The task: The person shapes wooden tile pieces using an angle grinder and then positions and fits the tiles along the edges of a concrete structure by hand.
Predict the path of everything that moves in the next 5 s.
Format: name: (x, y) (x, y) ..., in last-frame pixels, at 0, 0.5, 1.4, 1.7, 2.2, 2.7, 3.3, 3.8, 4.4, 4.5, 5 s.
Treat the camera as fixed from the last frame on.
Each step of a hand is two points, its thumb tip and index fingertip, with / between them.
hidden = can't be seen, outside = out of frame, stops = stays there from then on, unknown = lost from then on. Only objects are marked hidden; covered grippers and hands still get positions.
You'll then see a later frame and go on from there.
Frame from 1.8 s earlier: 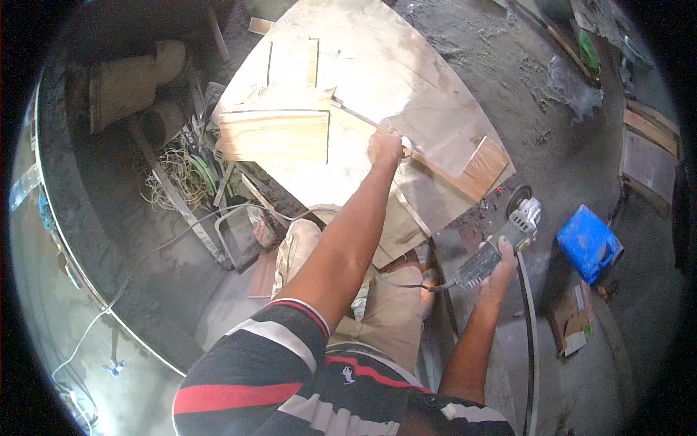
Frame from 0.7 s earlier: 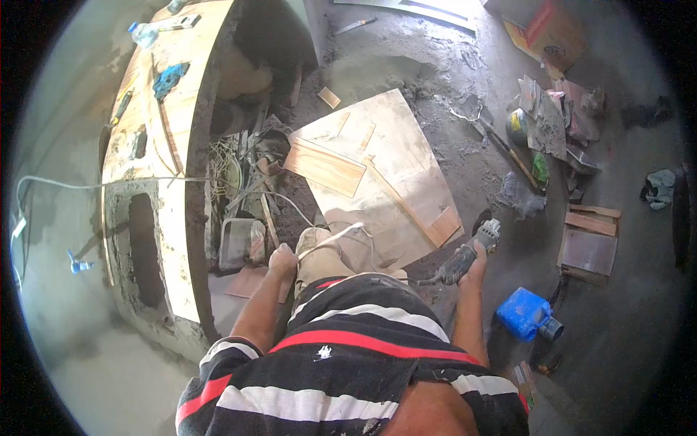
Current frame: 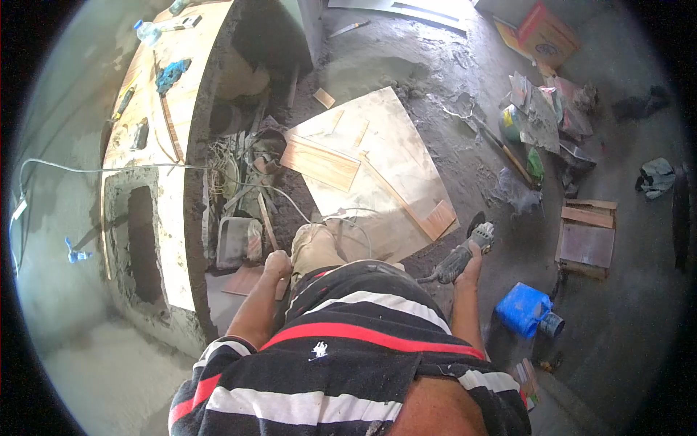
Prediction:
grey corded angle grinder: (466, 251) (465, 252) (455, 245) (444, 241) (419, 195) (425, 202) (434, 220) stops
left hand: (289, 261)/(285, 263) (291, 258)/(283, 255) (276, 262)/(271, 262) (296, 197)/(291, 197) (395, 217)/(392, 201) (385, 172)/(387, 170) (393, 178)/(397, 176) (374, 201)/(376, 197) (386, 206)/(385, 202) (389, 205)/(388, 202) (393, 203)/(392, 195)
right hand: (473, 241)/(466, 243) (471, 242)/(464, 244) (457, 238)/(453, 241) (444, 237)/(442, 239) (416, 191)/(417, 193) (422, 201)/(423, 202) (434, 217)/(434, 219) stops

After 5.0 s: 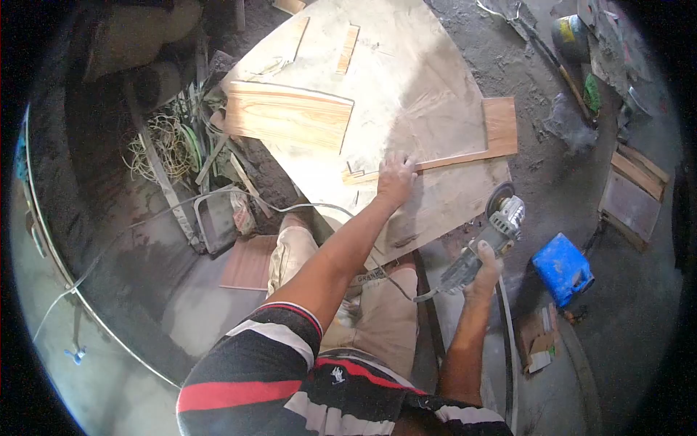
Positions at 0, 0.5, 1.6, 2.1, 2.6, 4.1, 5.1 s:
grey corded angle grinder: (487, 240) (490, 303) (487, 354) (495, 338) (486, 351) (467, 265) (420, 242)
left hand: (413, 177)/(411, 161) (316, 285)/(311, 271) (266, 311)/(262, 304) (268, 322)/(266, 314) (266, 324)/(261, 315) (428, 183)/(426, 177) (399, 294)/(395, 261)
right hand: (484, 243)/(482, 239) (490, 304)/(486, 295) (499, 351)/(490, 339) (513, 335)/(504, 325) (501, 347)/(488, 340) (462, 265)/(465, 260) (409, 251)/(412, 243)

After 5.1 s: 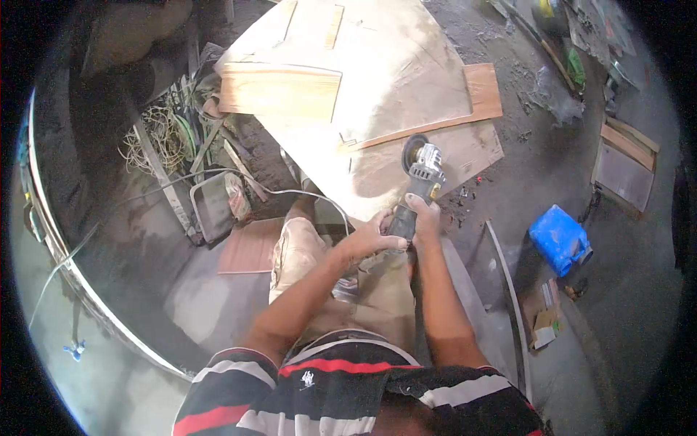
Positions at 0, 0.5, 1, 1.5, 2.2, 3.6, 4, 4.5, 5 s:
grey corded angle grinder: (417, 191) (382, 193) (445, 214) (465, 223) (433, 202) (329, 181) (320, 169) stops
left hand: (402, 242)/(394, 215) (390, 254)/(388, 238) (381, 159)/(366, 150) (414, 137)/(407, 133) (411, 254)/(399, 225) (328, 175)/(325, 164) (321, 172)/(319, 159) (314, 174)/(313, 168) (314, 174)/(314, 170)
right hand: (408, 199)/(410, 193) (376, 207)/(379, 200) (440, 214)/(440, 212) (462, 223)/(459, 223) (431, 208)/(427, 206) (320, 179)/(329, 173) stops

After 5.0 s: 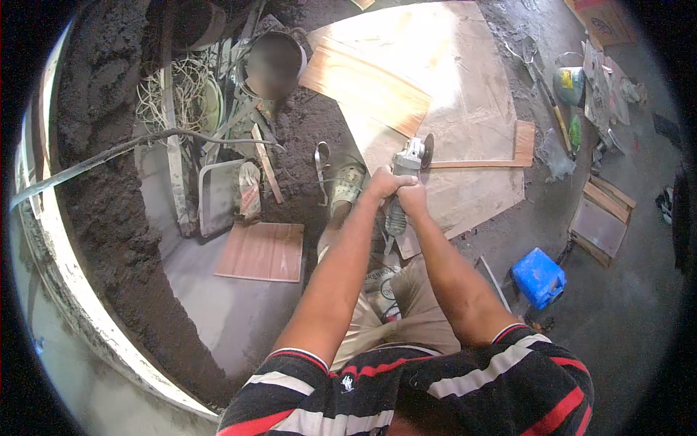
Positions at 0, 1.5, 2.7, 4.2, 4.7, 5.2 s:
grey corded angle grinder: (404, 181) (411, 183) (425, 184) (501, 238) stops
L-shaped wood-grain tile: (479, 163) (479, 163) (479, 163) (489, 166) (493, 169) (496, 168)
left hand: (419, 180)/(403, 177) (422, 180)/(410, 172) (422, 174)/(416, 173) (477, 173)/(477, 166) (496, 178)/(489, 170) (505, 179)/(502, 177)
right hand: (401, 186)/(400, 181) (409, 190)/(413, 191) (412, 187)/(413, 189) (497, 232)/(495, 230) (497, 237)/(495, 236) (492, 239)/(491, 239)

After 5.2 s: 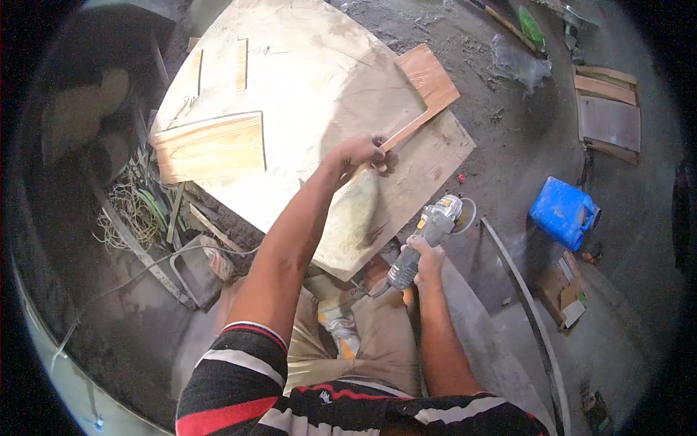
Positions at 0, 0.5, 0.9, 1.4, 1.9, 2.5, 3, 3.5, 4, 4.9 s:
grey corded angle grinder: (428, 238) (429, 237) (428, 237) (426, 235) (431, 247) (451, 268) (436, 262) (428, 258) (432, 262) (442, 276)
L-shaped wood-grain tile: (403, 133) (412, 129) (404, 99) (321, 132) (278, 186) (250, 95) (255, 16) (272, 11) (206, 124) (218, 285)
left hand: (394, 153)/(398, 148) (397, 156)/(399, 144) (397, 132)/(392, 106) (327, 136)/(339, 123) (289, 140)/(303, 135) (242, 83)/(278, 79) (285, 63)/(285, 66) (294, 71)/(293, 70) (241, 189)/(250, 180) (240, 304)/(261, 296)
right hand: (414, 239)/(415, 238) (415, 238)/(416, 238) (414, 240)/(416, 239) (411, 240)/(414, 237) (414, 249)/(415, 246) (430, 274)/(431, 267) (416, 267)/(418, 263) (406, 264)/(410, 258) (409, 272)/(413, 265) (420, 284)/(422, 277)

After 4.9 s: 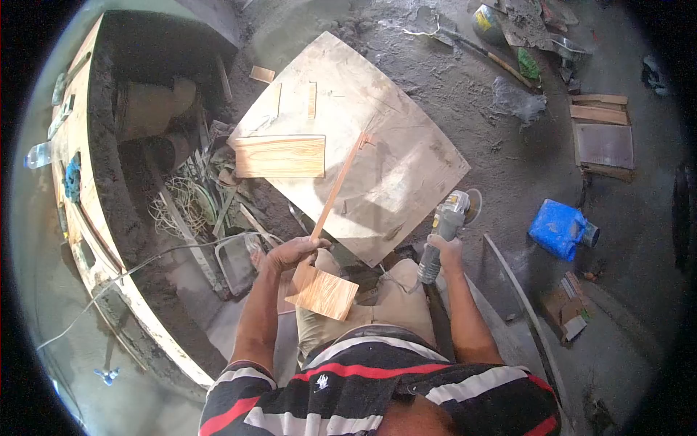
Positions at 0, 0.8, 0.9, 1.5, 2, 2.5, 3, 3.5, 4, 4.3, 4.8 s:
grey corded angle grinder: (445, 232) (420, 213) (412, 210) (404, 207) (391, 194) (370, 186) (362, 178) stops
L-shaped wood-grain tile: (326, 213) (314, 219) (314, 220) (326, 227) (314, 224) (303, 220) (300, 218) (296, 221) (293, 226) stops
left hand: (323, 240)/(331, 245) (308, 238)/(317, 236) (308, 237)/(316, 231) (321, 252)/(325, 243) (313, 248)/(316, 233) (300, 243)/(305, 232) stops
right hand: (432, 236)/(433, 235) (408, 229)/(408, 221) (403, 224)/(402, 215) (397, 218)/(401, 208) (383, 207)/(389, 198) (367, 198)/(366, 192) (362, 191)/(359, 187) stops

